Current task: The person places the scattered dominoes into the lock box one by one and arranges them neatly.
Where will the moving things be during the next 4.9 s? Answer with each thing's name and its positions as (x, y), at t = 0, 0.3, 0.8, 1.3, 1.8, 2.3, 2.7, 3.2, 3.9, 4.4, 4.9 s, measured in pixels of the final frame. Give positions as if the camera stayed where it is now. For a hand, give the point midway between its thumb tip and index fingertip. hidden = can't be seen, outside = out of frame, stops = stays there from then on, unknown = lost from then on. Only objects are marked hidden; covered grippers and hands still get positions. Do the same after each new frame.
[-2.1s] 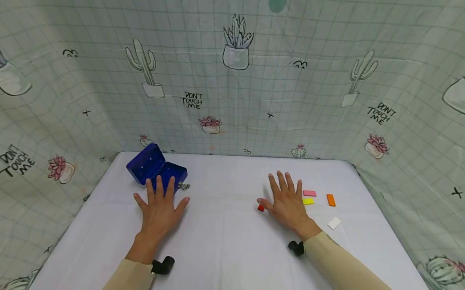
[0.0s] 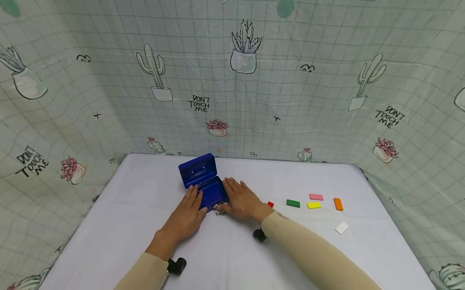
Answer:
blue lock box: (205, 184) (206, 186) (213, 191) (226, 198) stops
left hand: (206, 199) (206, 199) (208, 202) (220, 206) stops
right hand: (222, 192) (224, 197) (229, 209) (242, 218) (245, 220) unknown

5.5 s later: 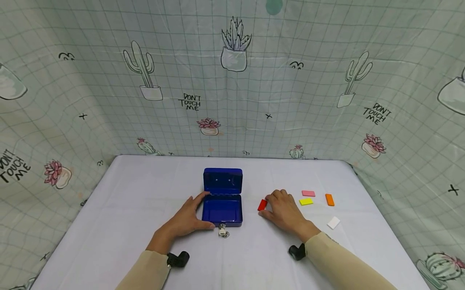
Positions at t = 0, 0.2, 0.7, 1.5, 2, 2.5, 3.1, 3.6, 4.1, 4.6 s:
red domino: (262, 205) (262, 205) (262, 205) (261, 205) (259, 205) (252, 204) (238, 204) (222, 203) (213, 205) (211, 206)
right hand: (265, 206) (265, 207) (265, 207) (263, 205) (260, 205) (254, 203) (241, 202) (226, 203) (217, 204) (215, 204)

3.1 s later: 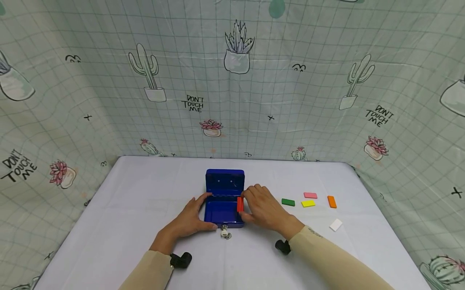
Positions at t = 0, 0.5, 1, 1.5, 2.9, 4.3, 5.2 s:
red domino: (240, 205) (224, 204) (215, 206) (214, 207) (211, 208) stops
right hand: (243, 203) (228, 204) (219, 205) (217, 205) (214, 207) (212, 208) (220, 204)

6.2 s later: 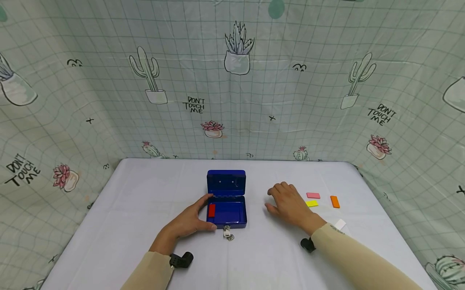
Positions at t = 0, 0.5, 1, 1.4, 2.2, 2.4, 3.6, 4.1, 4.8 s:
green domino: (291, 202) (291, 202) (291, 203) (287, 205) (285, 206) (286, 205) (284, 206) (279, 203) (269, 201)
right hand: (269, 198) (290, 201) (296, 205) (292, 212) (288, 208) (287, 205) (287, 204) (283, 202) (272, 201)

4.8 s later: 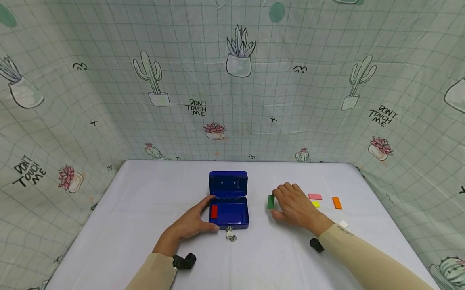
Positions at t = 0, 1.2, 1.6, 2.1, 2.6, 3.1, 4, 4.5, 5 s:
green domino: (271, 202) (235, 204) (226, 205) (221, 208) (220, 210) stops
right hand: (274, 202) (239, 204) (231, 205) (226, 208) (225, 208) (225, 210) (224, 210) (225, 206) (231, 202)

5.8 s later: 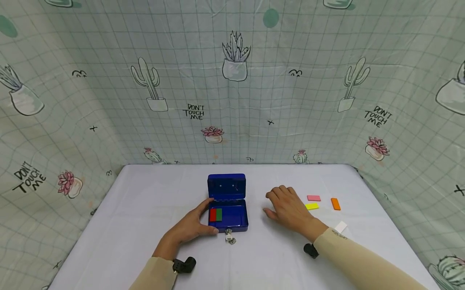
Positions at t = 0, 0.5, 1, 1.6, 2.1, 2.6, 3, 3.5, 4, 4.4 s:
white domino: (340, 227) (340, 227) (340, 227) (340, 227) (337, 225) (335, 225) (333, 222) (326, 216) (308, 209) (296, 207)
right hand: (267, 202) (299, 210) (327, 218) (341, 226) (336, 224) (336, 226) (333, 221) (326, 215) (311, 209) (298, 205)

